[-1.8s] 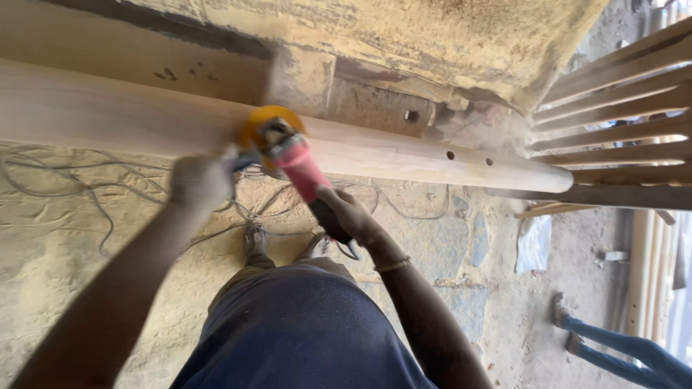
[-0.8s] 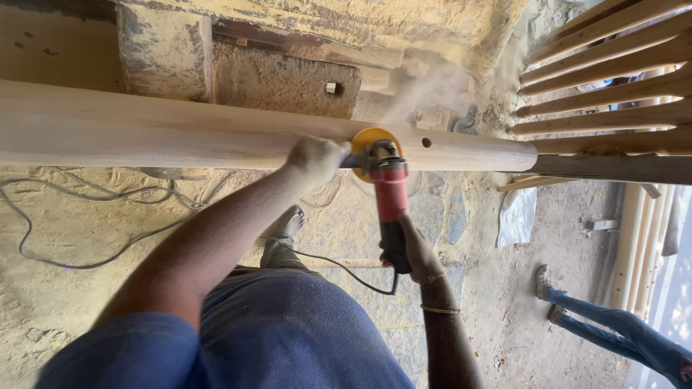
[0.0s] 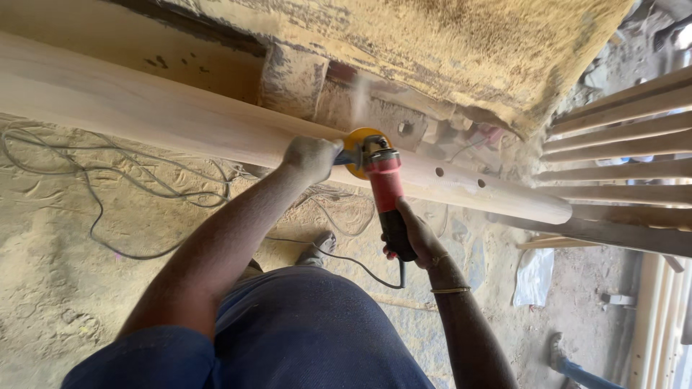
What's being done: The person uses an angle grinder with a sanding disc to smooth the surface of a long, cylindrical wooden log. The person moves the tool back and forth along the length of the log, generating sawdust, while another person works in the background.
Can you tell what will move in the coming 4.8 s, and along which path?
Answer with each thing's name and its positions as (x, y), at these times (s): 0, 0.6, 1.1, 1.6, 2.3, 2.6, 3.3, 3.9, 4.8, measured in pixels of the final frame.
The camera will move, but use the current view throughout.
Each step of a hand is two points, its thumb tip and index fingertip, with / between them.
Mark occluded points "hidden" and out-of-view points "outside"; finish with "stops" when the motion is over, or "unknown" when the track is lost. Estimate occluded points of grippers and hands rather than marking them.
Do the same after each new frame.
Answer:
red angle grinder with yellow sanding disc: (385, 182) (242, 112) (409, 198) (471, 219) (293, 127) (397, 165) (436, 204) (294, 152) (451, 240)
left hand: (330, 149)/(328, 151) (159, 96)/(155, 90) (354, 166)/(352, 169) (427, 183)/(424, 183) (203, 124)/(202, 109) (331, 151)/(349, 144) (386, 180)/(383, 175) (221, 154)/(209, 146) (428, 206)/(418, 213)
right hand: (402, 199)/(385, 222) (258, 133)/(254, 161) (431, 231)/(413, 231) (489, 245)/(466, 256) (343, 147)/(318, 175) (437, 194)/(406, 207) (465, 233)/(436, 243) (344, 184)/(320, 193) (446, 269)/(432, 269)

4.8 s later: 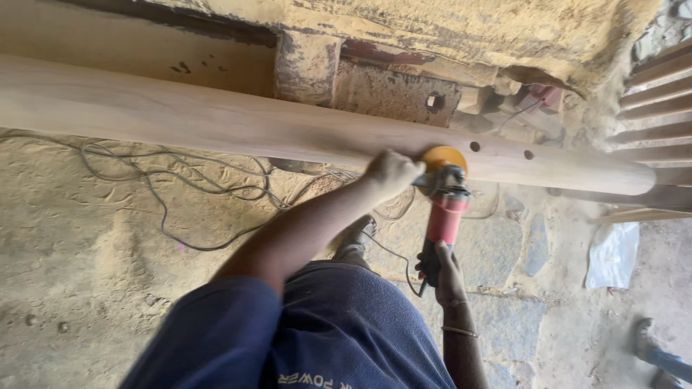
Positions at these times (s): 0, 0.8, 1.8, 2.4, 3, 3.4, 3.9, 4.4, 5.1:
red angle grinder with yellow sanding disc: (447, 209) (167, 161) (363, 212) (464, 230) (481, 216) (388, 205) (292, 169) (457, 213) (329, 158)
left hand: (414, 168)/(402, 179) (124, 183)/(112, 177) (306, 190)/(315, 177) (423, 194)/(430, 185) (441, 177)/(434, 183) (332, 185)/(340, 179) (233, 169)/(227, 175) (410, 174)/(403, 181) (272, 147)/(268, 150)
right hand: (442, 244)/(429, 245) (205, 206)/(234, 182) (358, 240)/(365, 235) (456, 254)/(442, 259) (475, 239)/(459, 244) (390, 232)/(394, 228) (317, 206)/(335, 204) (465, 242)/(451, 251) (343, 184)/(342, 205)

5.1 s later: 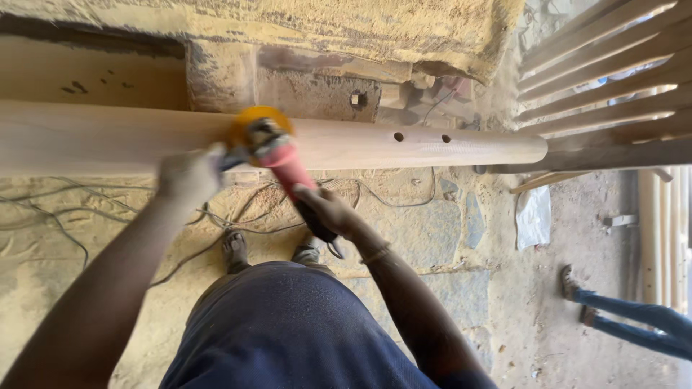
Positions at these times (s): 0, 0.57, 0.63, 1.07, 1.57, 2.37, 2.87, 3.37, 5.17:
red angle grinder with yellow sanding disc: (283, 164) (237, 179) (272, 185) (415, 199) (260, 148) (407, 178) (398, 141) (236, 78) (380, 155)
left hand: (222, 160)/(218, 163) (181, 195)/(179, 192) (213, 192)/(211, 188) (375, 165)/(369, 171) (189, 149)/(183, 155) (347, 148)/(344, 152) (336, 120)/(329, 122) (151, 90)/(148, 83) (330, 121)/(323, 138)
right hand: (301, 189)/(304, 210) (267, 217)/(284, 214) (295, 220)/(306, 217) (420, 225)/(409, 230) (293, 177)/(287, 163) (427, 212)/(417, 199) (427, 164)/(409, 176) (282, 92)/(273, 127) (390, 187)/(388, 174)

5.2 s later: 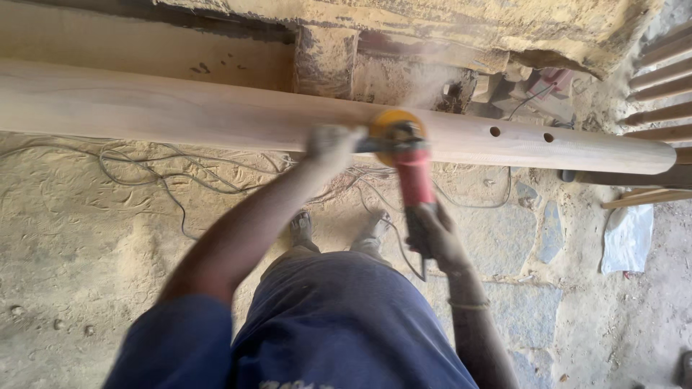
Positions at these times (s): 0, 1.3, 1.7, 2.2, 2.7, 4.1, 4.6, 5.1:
red angle grinder with yellow sanding disc: (413, 173) (311, 197) (386, 201) (174, 178) (355, 220) (420, 206) (393, 201) (460, 214)
left hand: (360, 134)/(352, 151) (254, 199)/(253, 203) (332, 173)/(323, 175) (134, 205)/(124, 203) (303, 203)/(298, 200) (363, 191)/(373, 180) (333, 187)/(333, 191) (411, 187)/(412, 182)
right hand: (421, 210)/(420, 193) (324, 233)/(340, 208) (372, 232)/(379, 222) (227, 223)/(231, 175) (353, 258)/(367, 232) (415, 250)/(421, 230) (413, 224)/(411, 224) (475, 234)/(463, 235)

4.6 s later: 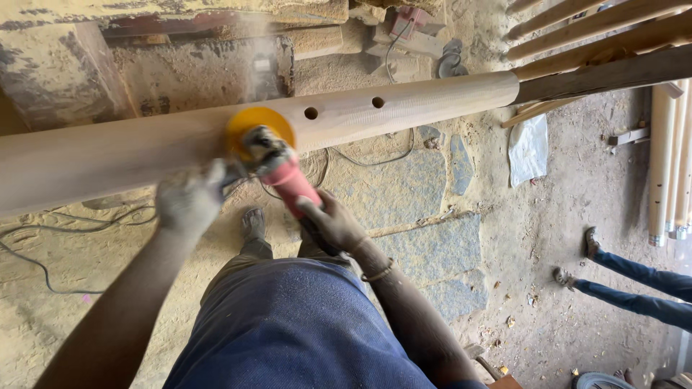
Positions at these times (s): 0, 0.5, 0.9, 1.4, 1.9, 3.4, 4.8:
red angle grinder with yellow sanding disc: (284, 176) (364, 178) (412, 151) (304, 153) (360, 156) (384, 90) (372, 158)
left hand: (211, 170)/(211, 175) (307, 155)/(308, 149) (365, 115)/(355, 123) (228, 142)/(225, 149) (294, 141)/(291, 149) (306, 92)/(305, 87) (307, 140)/(307, 138)
right hand: (301, 202)/(311, 197) (377, 198)/(373, 198) (418, 167)/(402, 187) (322, 168)/(321, 175) (382, 172)/(374, 188) (433, 116)/(405, 141) (405, 195)/(385, 189)

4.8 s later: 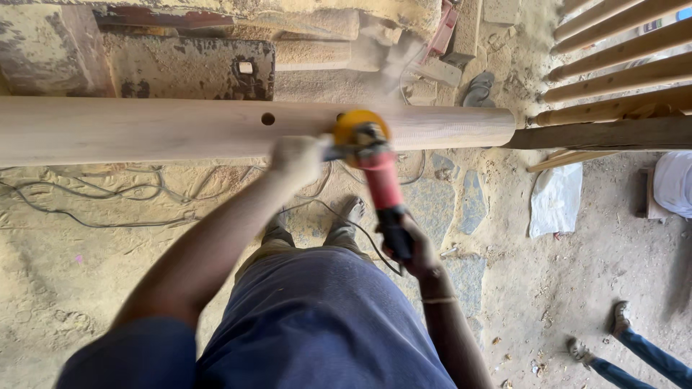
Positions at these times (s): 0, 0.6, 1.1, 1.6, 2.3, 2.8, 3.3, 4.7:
red angle grinder with yellow sanding disc: (378, 175) (367, 184) (161, 159) (309, 184) (391, 185) (413, 172) (283, 107) (344, 98)
left hand: (317, 149)/(318, 147) (317, 155)/(320, 152) (127, 187)/(111, 181) (255, 175)/(260, 170) (345, 160)/(348, 155) (366, 137)/(370, 137) (217, 108)/(215, 87) (305, 62)/(302, 39)
right hand: (405, 217)/(388, 208) (373, 213)/(368, 219) (213, 207)/(233, 180) (317, 216)/(335, 205) (391, 213)/(391, 212) (413, 196)/(402, 209) (305, 170)/(321, 149) (324, 141)/(328, 138)

